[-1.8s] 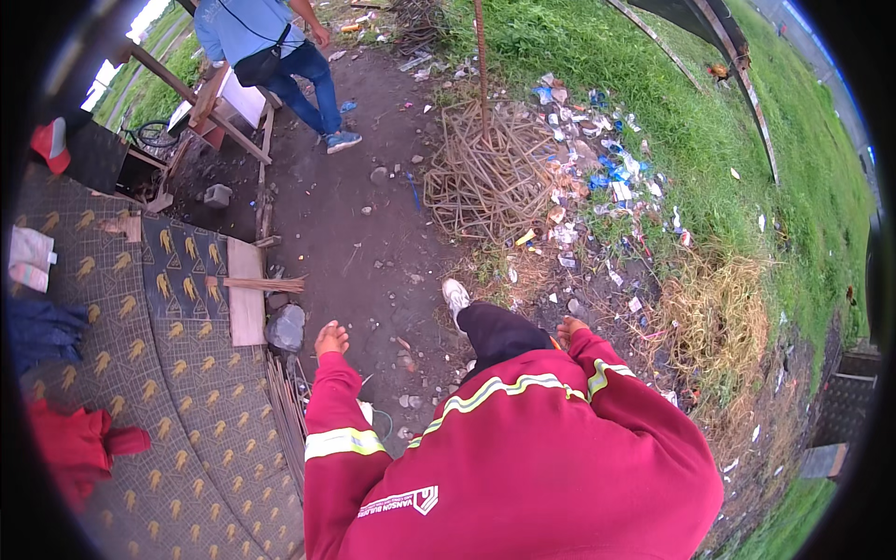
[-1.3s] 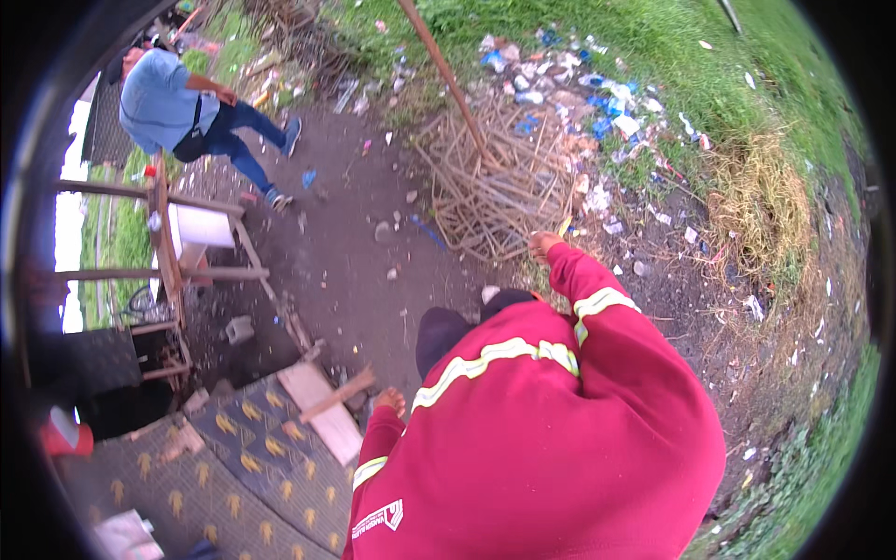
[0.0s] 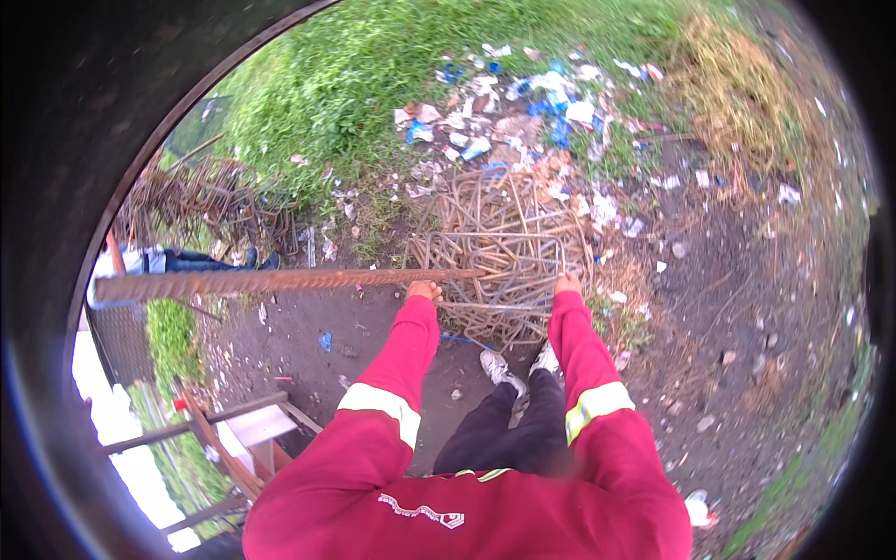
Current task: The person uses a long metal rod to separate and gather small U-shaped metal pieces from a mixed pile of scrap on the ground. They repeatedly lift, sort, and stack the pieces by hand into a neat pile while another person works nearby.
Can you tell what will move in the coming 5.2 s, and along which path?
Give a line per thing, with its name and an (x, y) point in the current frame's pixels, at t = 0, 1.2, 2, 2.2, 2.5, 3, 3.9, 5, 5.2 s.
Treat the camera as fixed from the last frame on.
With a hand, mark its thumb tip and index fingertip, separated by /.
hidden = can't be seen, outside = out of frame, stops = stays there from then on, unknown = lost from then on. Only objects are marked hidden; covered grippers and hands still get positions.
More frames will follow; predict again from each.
rectangular rebar stirrup: (493, 272) (608, 535) hidden hidden hidden (637, 485) (574, 511) (562, 535) (560, 533)
rectangular rebar stirrup: hidden hidden (520, 276) (491, 245) (435, 248) hidden (578, 512) (567, 535) (566, 533)
left hand: (421, 275)/(427, 276) (458, 404)/(478, 398) (497, 305)/(491, 293) (479, 273)/(469, 271) (419, 277)/(412, 276) unknown
right hand: (556, 270)/(560, 266) outside (503, 542)/(492, 544) (526, 534)/(515, 536) (569, 513)/(559, 516) (663, 505)/(650, 503) (642, 527)/(627, 526) outside outside

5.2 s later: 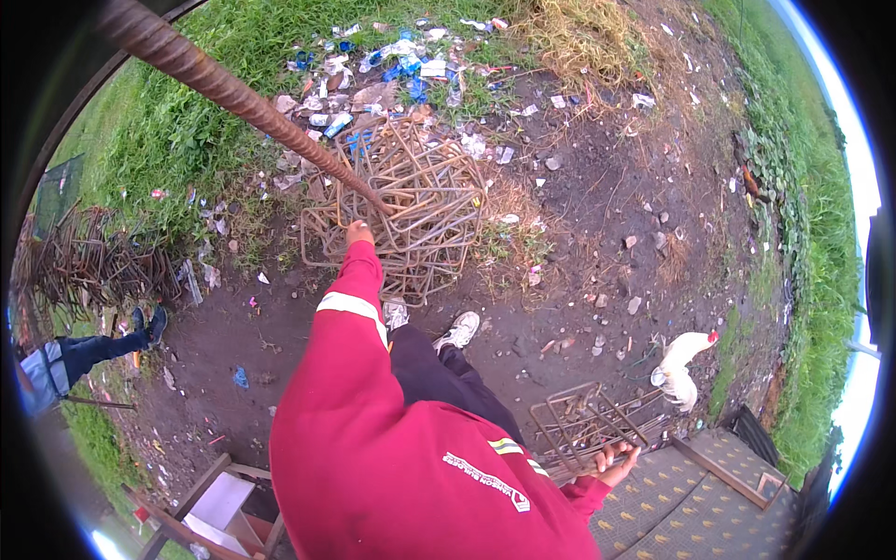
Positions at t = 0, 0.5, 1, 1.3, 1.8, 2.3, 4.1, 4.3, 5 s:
rectangular rebar stirrup: (585, 424) (566, 433) (558, 453) (562, 449) (571, 431) (558, 438) (521, 285) (538, 273) (553, 226)
rectangular rebar stirrup: (591, 421) (572, 429) (565, 450) (569, 445) (577, 428) (565, 434) (524, 284) (541, 273) (556, 221)
left hand: (367, 218)/(362, 219) (379, 230)/(368, 229) (386, 229)/(385, 244) (351, 225)/(348, 227) (356, 222)/(344, 225) (387, 240)/(389, 252) (341, 231)/(341, 238) stops
right hand: (641, 450)/(631, 447) (624, 465)/(613, 461) (612, 481)/(604, 477) (616, 474)/(607, 470) (624, 463)/(614, 461) (612, 466)/(601, 464) (540, 281)/(536, 288) (555, 263)/(555, 268) (468, 249)/(466, 246)

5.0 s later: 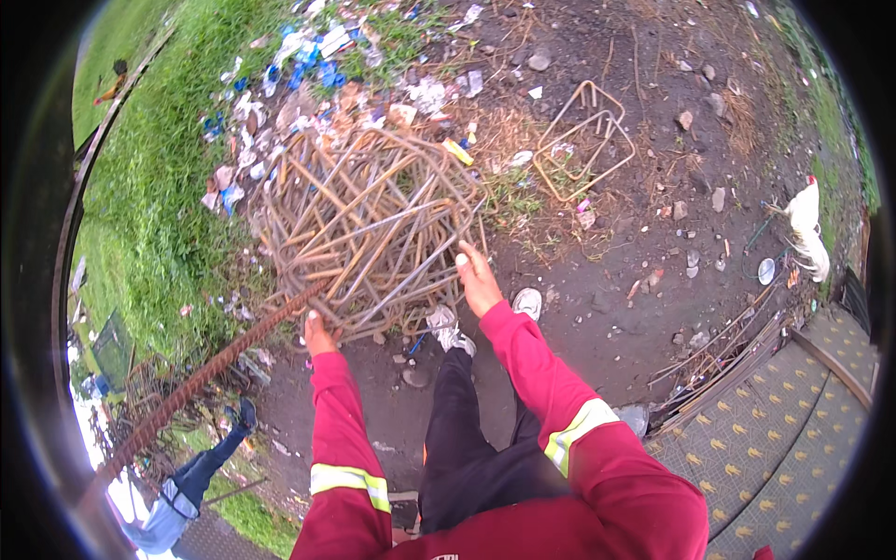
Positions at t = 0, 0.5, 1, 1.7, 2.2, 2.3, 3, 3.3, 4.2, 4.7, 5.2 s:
rectangular rebar stirrup: (392, 266) (376, 272) (377, 283) (320, 310) (109, 460) hidden (726, 521) (672, 480) (669, 427) (667, 432) hidden
left hand: (310, 311)/(317, 310) (296, 309)/(314, 312) (291, 313)/(305, 315) (262, 327)/(278, 345) (104, 468)/(120, 459) unknown
right hand: (463, 254)/(463, 245) (464, 244)/(462, 241) (460, 284)/(462, 266) (379, 288)/(365, 288) (123, 496)/(101, 418) unknown

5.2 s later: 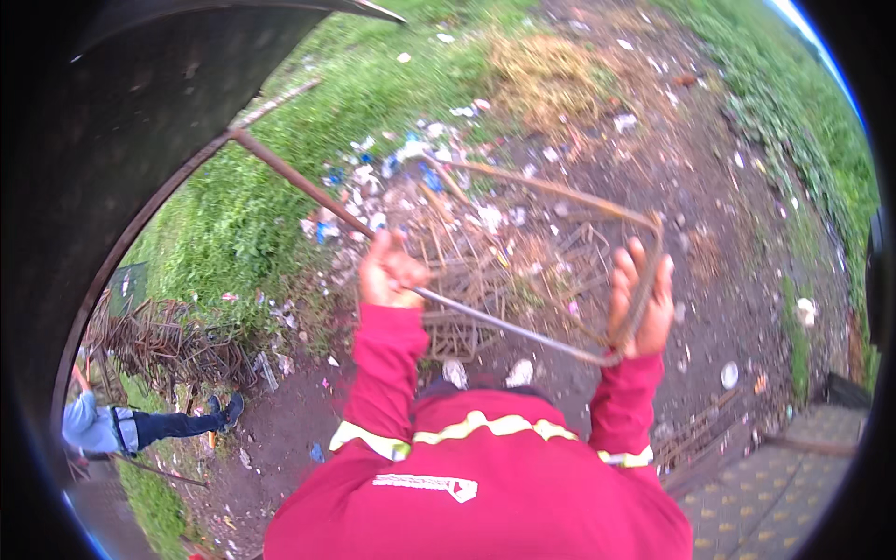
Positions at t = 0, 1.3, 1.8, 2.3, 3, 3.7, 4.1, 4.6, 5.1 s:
rectangular rebar stirrup: (630, 301) (606, 444) (604, 454) (606, 405) (618, 326) (580, 343) (563, 341) (576, 397) (568, 431)
rectangular rebar stirrup: (532, 259) (608, 444) (607, 454) (609, 405) (621, 326) hidden hidden hidden hidden
rectangular rebar stirrup: hidden (410, 243) (403, 243) (328, 206) (529, 209) (583, 334) (567, 342) (578, 396) (571, 431)
left hand: (376, 232)/(394, 238) (391, 265)/(393, 272) (375, 258)/(381, 264) (289, 255)/(307, 262) (526, 188)/(511, 153) (610, 319)/(614, 281) (404, 317)/(403, 316) (418, 297)/(393, 292) (410, 285)/(408, 276)
right hand: (668, 266)/(639, 254) (660, 461)/(651, 451) (662, 480)/(651, 472) (656, 397)/(644, 395) (659, 308)/(653, 299) (614, 312)/(597, 303) (614, 323)/(606, 314) (652, 406)/(649, 393) (639, 439)/(636, 428)

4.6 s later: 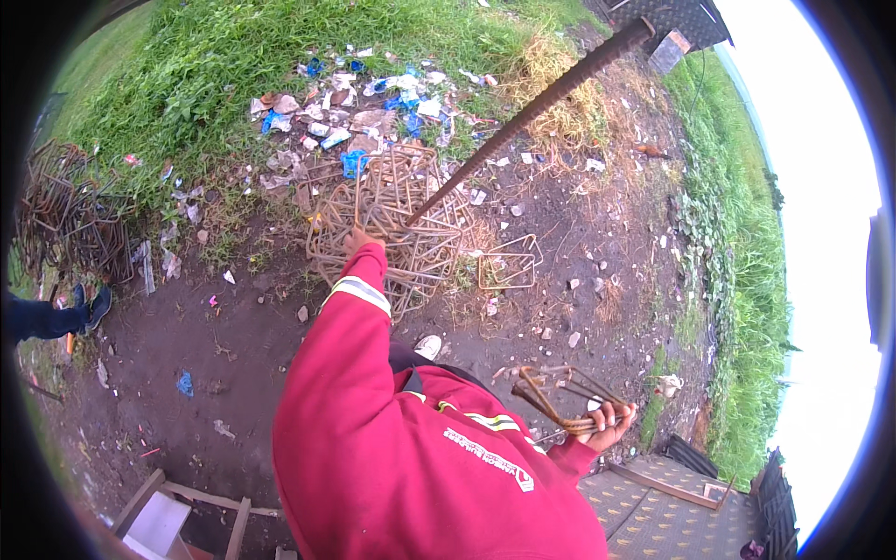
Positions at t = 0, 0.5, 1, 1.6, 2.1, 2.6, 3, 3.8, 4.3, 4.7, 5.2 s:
rectangular rebar stirrup: (567, 399) (544, 426) (551, 391) (568, 337) (608, 378) (566, 384) (543, 383) (524, 414) (515, 412) (537, 415) (557, 390)
rectangular rebar stirrup: (570, 399) (547, 426) (554, 392) hidden hidden hidden hidden hidden hidden hidden hidden
rectangular rebar stirrup: (381, 203) (387, 191) (392, 169) (521, 107) (579, 319) (566, 384) (543, 383) hidden hidden hidden hidden
pair of rectangular rebar stirrups: hidden hidden hidden hidden hidden hidden hidden (400, 194) (398, 202) (411, 172) (513, 84)
left hand: (385, 245)/(355, 228) (389, 231)/(388, 219) (335, 185)/(335, 152) (232, 165)/(257, 18) (519, 252)/(517, 235) (371, 322)/(365, 317) (352, 212)/(353, 209) (378, 207)/(363, 198) (379, 195)/(366, 200) (395, 166)/(381, 182) (478, 50)/(455, 84)
right hand: (632, 417)/(635, 408) (606, 440)/(608, 432) (597, 391)/(596, 387) (598, 325)/(590, 310) (636, 375)/(633, 352) (597, 386)/(598, 381) (576, 400)/(571, 399) (563, 438)/(555, 435) (553, 441)/(545, 436) (564, 428)/(557, 426) (581, 387)/(576, 387)

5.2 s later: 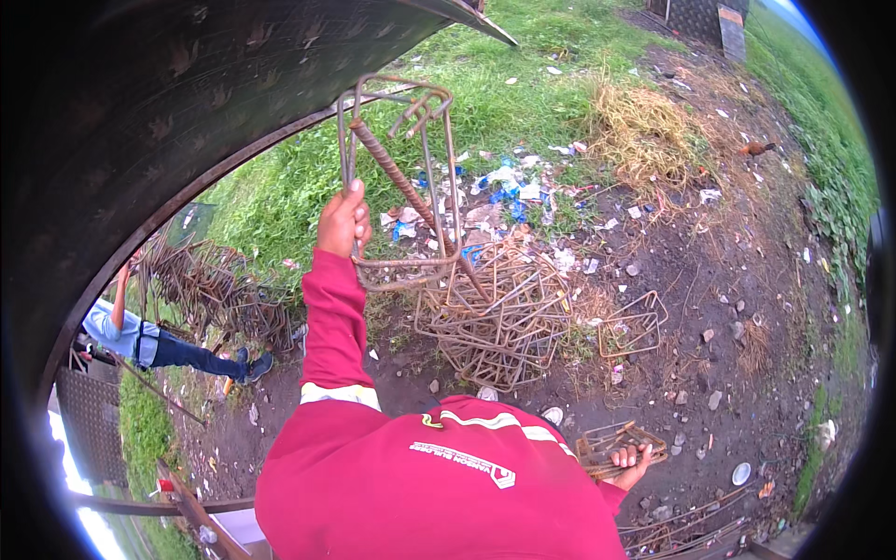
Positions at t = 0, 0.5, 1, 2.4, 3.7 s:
rectangular rebar stirrup: (620, 451) (641, 420) (642, 430) (606, 381) (578, 405)
pair of rectangular rebar stirrups: (399, 182) (430, 119) (583, 369) (592, 372) (575, 400)
left hand: (355, 181)/(357, 204) (296, 87)/(335, 111) (615, 349)/(613, 357) (579, 378)/(583, 354) (459, 343)/(455, 337)
right hand: (652, 448)/(643, 448) (655, 418)/(650, 412) (652, 419)/(641, 398) (619, 367)/(607, 344) (593, 408)/(596, 393)

